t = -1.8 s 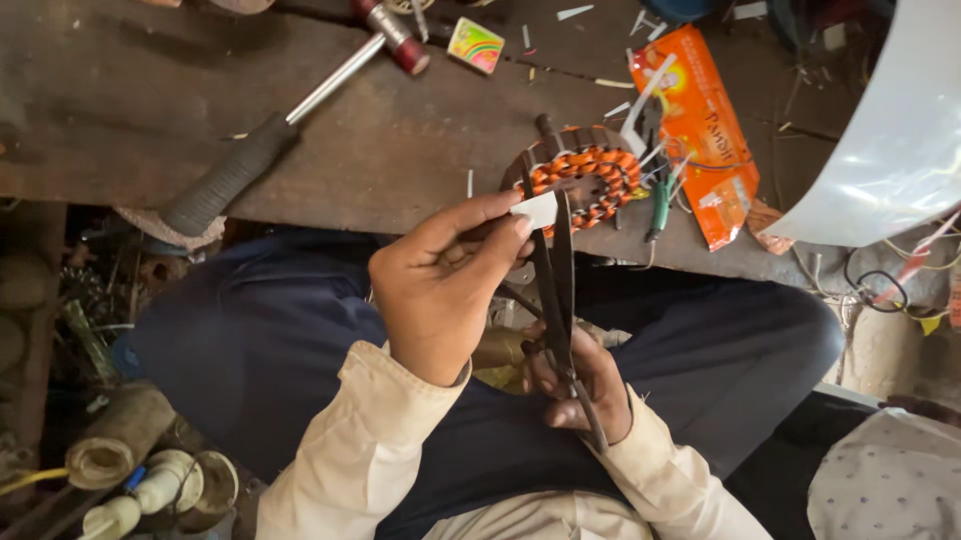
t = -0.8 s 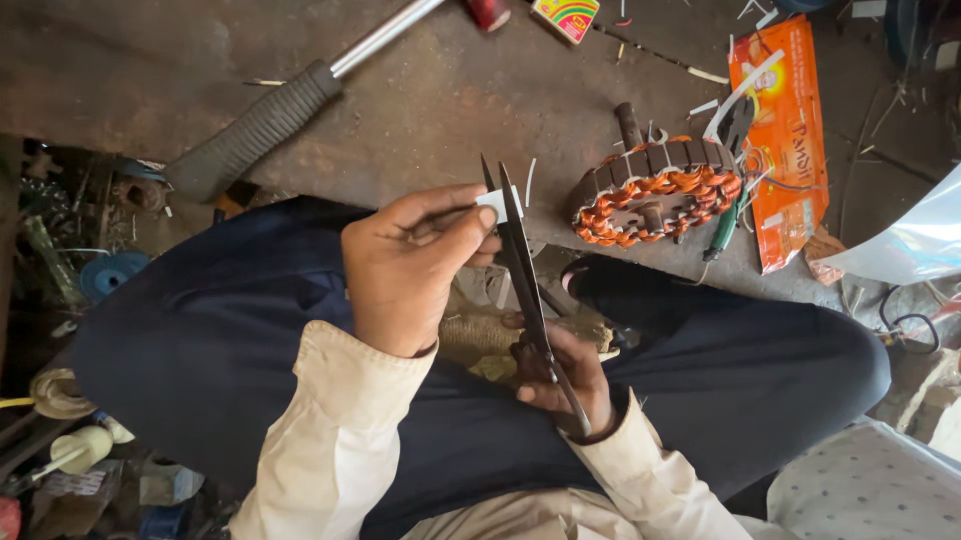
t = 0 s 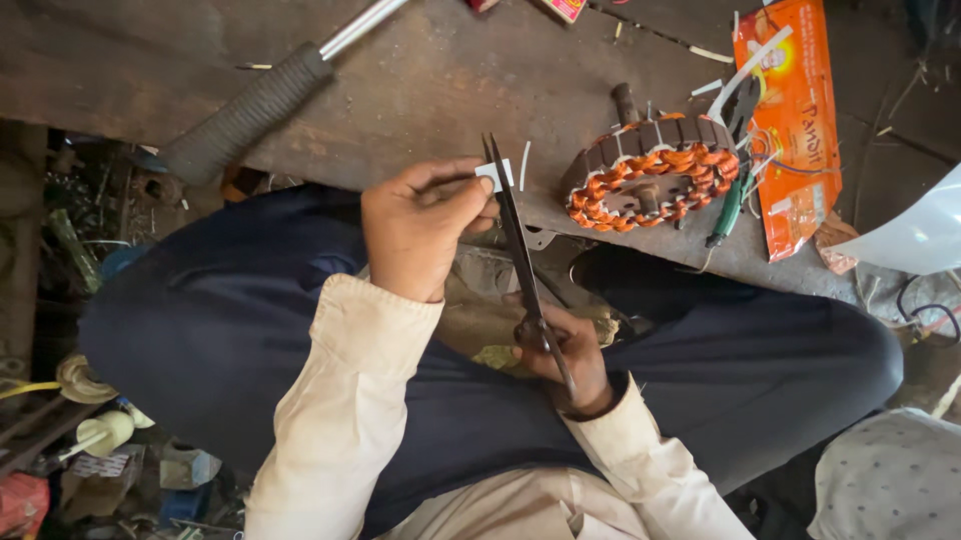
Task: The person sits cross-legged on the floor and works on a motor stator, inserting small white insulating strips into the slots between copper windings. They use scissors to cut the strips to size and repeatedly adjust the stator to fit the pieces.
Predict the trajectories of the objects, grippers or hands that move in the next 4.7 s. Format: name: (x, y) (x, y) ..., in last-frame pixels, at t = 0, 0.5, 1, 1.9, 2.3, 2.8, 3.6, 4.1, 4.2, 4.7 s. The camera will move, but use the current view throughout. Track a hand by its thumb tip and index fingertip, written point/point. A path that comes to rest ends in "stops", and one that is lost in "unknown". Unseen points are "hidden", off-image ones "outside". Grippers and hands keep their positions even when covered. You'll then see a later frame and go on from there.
large black scissors: (526, 278) (547, 289) (782, 155) (746, 168) stops
small white insulating strip: (491, 175) (465, 171) (552, 174) (675, 320) (659, 309) (654, 301) (673, 322) (659, 293) (665, 298) (649, 306)
left hand: (484, 182)/(481, 166) (461, 178)/(451, 152) (551, 186)/(534, 166) (653, 327)/(662, 306) (635, 305)/(638, 290) (636, 308)/(636, 281) (657, 319)/(651, 305) (656, 307)/(649, 271) (647, 305)/(647, 279) (636, 301)/(641, 290)
right hand: (517, 355)/(511, 299) (528, 372)/(543, 299) (758, 215)/(821, 183) (682, 316)/(715, 326) (658, 322)/(692, 298) (667, 305)/(689, 298) (685, 326)/(697, 307) (657, 295)/(686, 280) (657, 297)/(698, 285) (654, 320)/(671, 309)

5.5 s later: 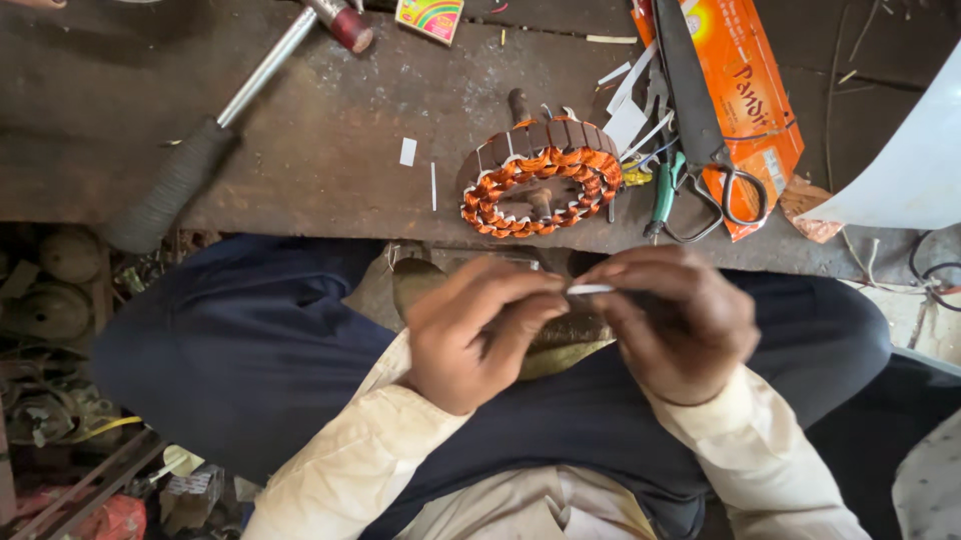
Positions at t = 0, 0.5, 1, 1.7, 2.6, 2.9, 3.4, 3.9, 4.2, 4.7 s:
copper-wound motor stator: (538, 179) (561, 189) (559, 194) (564, 207) (572, 206) (573, 206) (568, 204) (564, 206) (565, 203) (542, 195)
small white insulating strip: (589, 288) (626, 176) (601, 201) (574, 228) (580, 217) (582, 216) (582, 210) (582, 204) (577, 201) (568, 197)
left hand: (551, 294)/(543, 273) (560, 188)/(558, 111) (557, 201)/(549, 122) (559, 221)/(543, 130) (571, 226)/(562, 136) (572, 226)/(565, 137) (569, 223)/(562, 137) (560, 232)/(563, 143) (553, 227)/(569, 142) (572, 218)/(563, 138)
right hand: (596, 289)/(619, 272) (633, 177)/(652, 163) (595, 212)/(578, 191) (588, 238)/(588, 230) (590, 241)/(593, 215) (597, 234)/(594, 216) (589, 224)/(596, 209) (614, 227)/(584, 203) (600, 224)/(582, 197) (579, 225)/(588, 189)

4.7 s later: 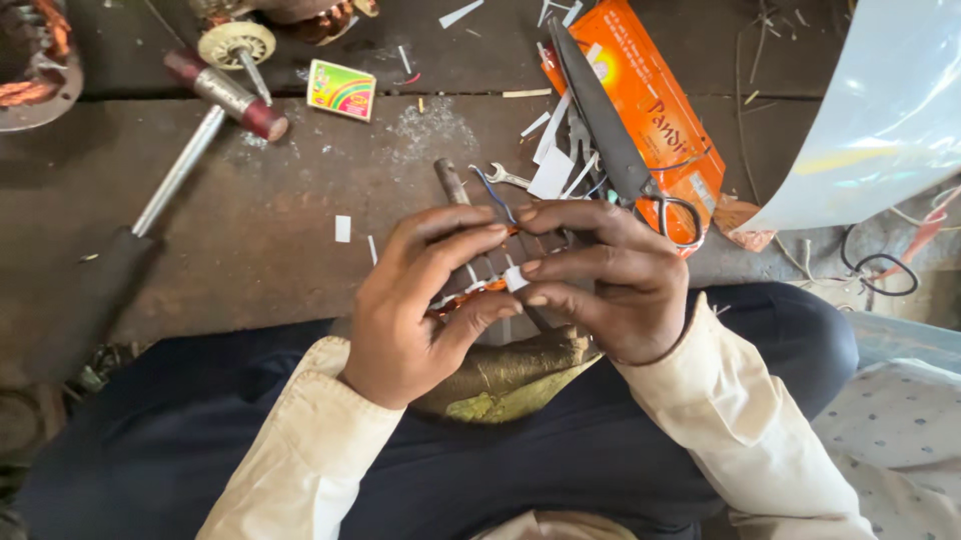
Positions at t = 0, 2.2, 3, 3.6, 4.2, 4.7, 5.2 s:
copper-wound motor stator: (490, 270) (381, 244) (467, 295) (469, 307) (469, 306) (478, 317) (484, 306)
left hand: (522, 301)/(497, 230) (423, 297)/(426, 244) (505, 337)/(484, 265) (499, 362)/(469, 284) (501, 351)/(464, 291) (509, 378)/(484, 309) (476, 340)/(482, 313)
right hand: (530, 304)/(532, 269) (411, 300)/(415, 281) (480, 312)/(530, 301) (500, 353)/(528, 289) (500, 351)/(524, 304) (509, 365)/(533, 300) (509, 362)/(526, 292)

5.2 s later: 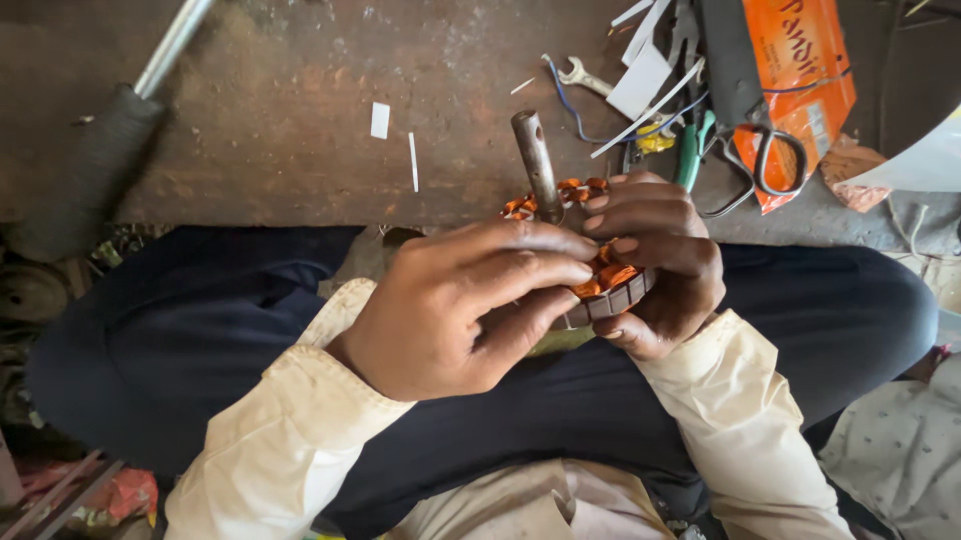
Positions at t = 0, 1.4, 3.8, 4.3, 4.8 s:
copper-wound motor stator: (571, 258) (565, 250) outside stops
right hand: (593, 332)/(629, 251) (573, 298)/(600, 226) (477, 241)/(470, 204) (494, 210)/(489, 179) (489, 262)/(483, 230)

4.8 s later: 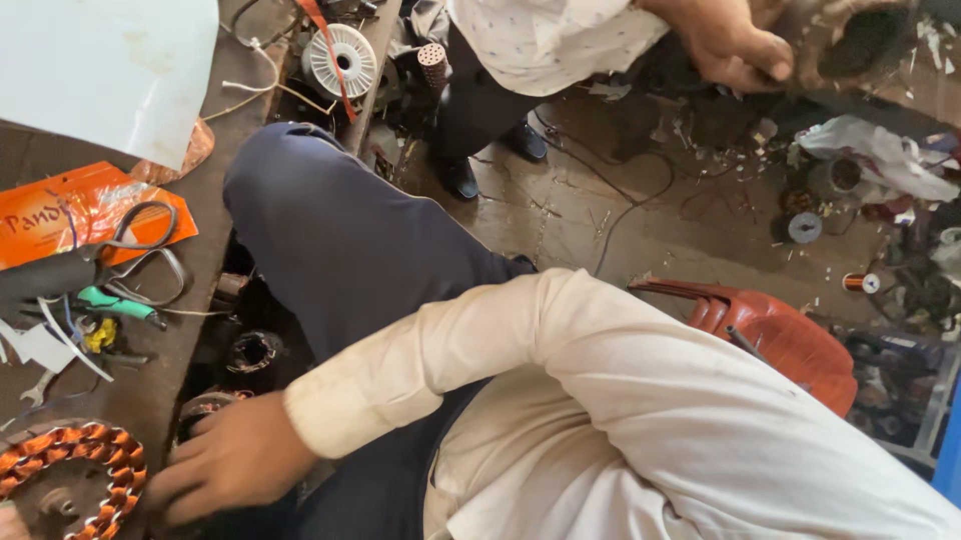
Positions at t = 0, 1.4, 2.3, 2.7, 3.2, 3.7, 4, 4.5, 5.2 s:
copper-wound motor stator: (69, 486) (87, 482) (67, 511) (66, 513) (78, 503) (44, 532) (50, 532) (85, 517) outside
left hand: (82, 434)/outside outside outside outside outside outside outside outside outside
right hand: (223, 491)/(183, 501) outside outside outside outside outside outside outside outside

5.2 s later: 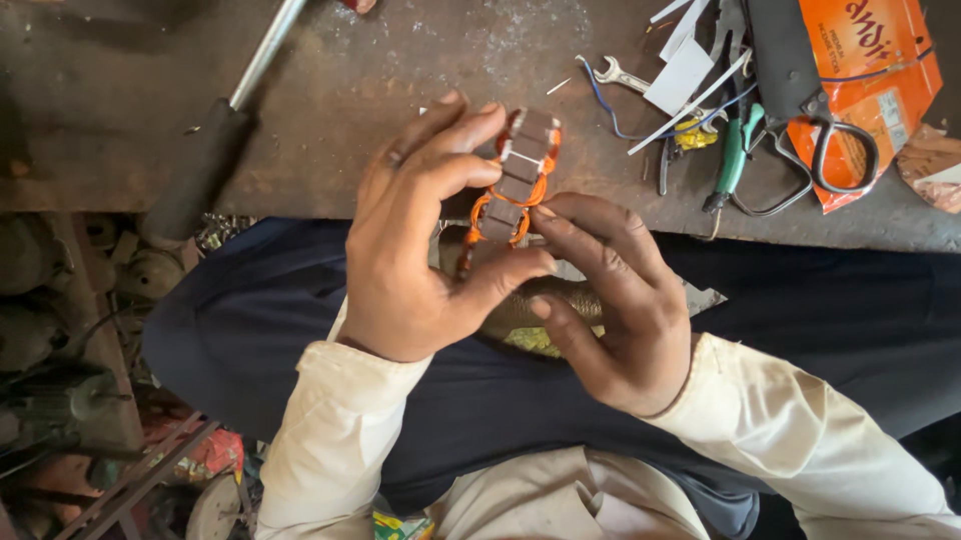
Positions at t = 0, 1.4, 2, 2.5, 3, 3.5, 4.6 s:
copper-wound motor stator: (510, 192) (524, 210) (526, 217) (527, 203) (532, 205) (521, 185) (513, 169)
left hand: (548, 250)/(488, 172) (533, 232)/(536, 151) (539, 238)/(547, 150) (543, 233)/(539, 149) (545, 230)/(535, 145) (536, 210)/(512, 148) (513, 176)/(484, 177)
right hand: (549, 298)/(552, 219) (603, 221)/(569, 220) (582, 222)/(572, 223) (559, 226)/(574, 211) (602, 199)/(582, 212) (579, 205)/(582, 206) (546, 197)/(539, 186)

